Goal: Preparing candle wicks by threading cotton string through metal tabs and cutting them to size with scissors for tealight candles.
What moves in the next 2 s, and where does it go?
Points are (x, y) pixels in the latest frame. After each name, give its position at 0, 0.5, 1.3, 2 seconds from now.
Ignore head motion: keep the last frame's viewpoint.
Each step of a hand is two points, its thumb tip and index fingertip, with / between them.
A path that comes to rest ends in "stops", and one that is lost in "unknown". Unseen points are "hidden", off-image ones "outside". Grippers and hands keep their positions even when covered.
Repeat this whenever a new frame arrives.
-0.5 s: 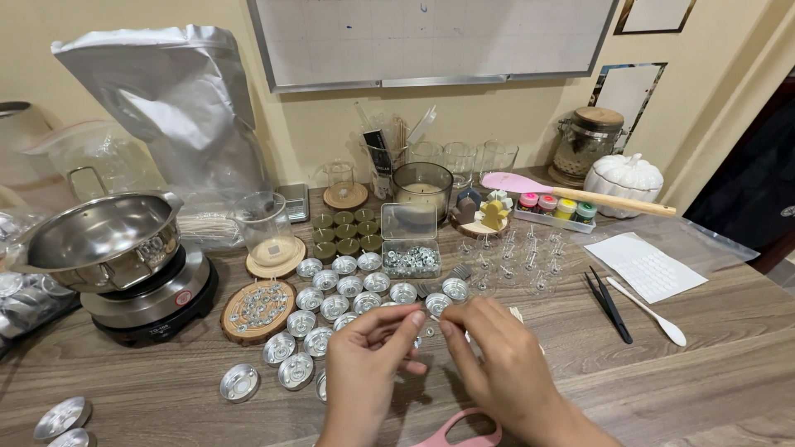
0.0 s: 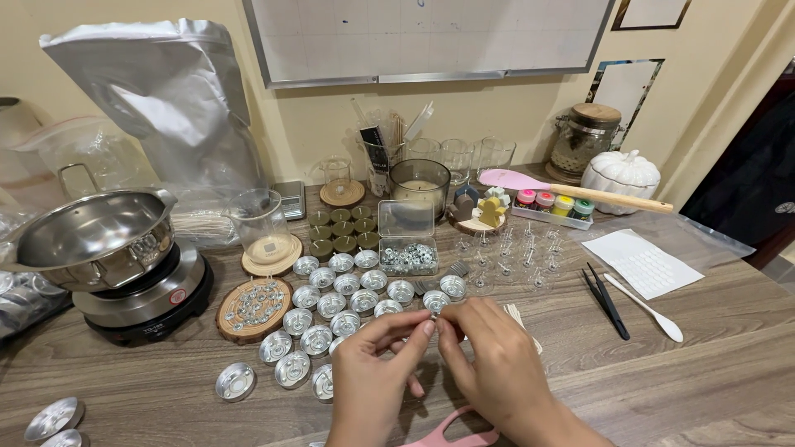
white cotton wick string: hidden hidden (485, 341) (483, 407)
right hand: (441, 328)/(447, 317) (442, 329)/(444, 315) (444, 324)/(441, 317) (440, 318)/(433, 333)

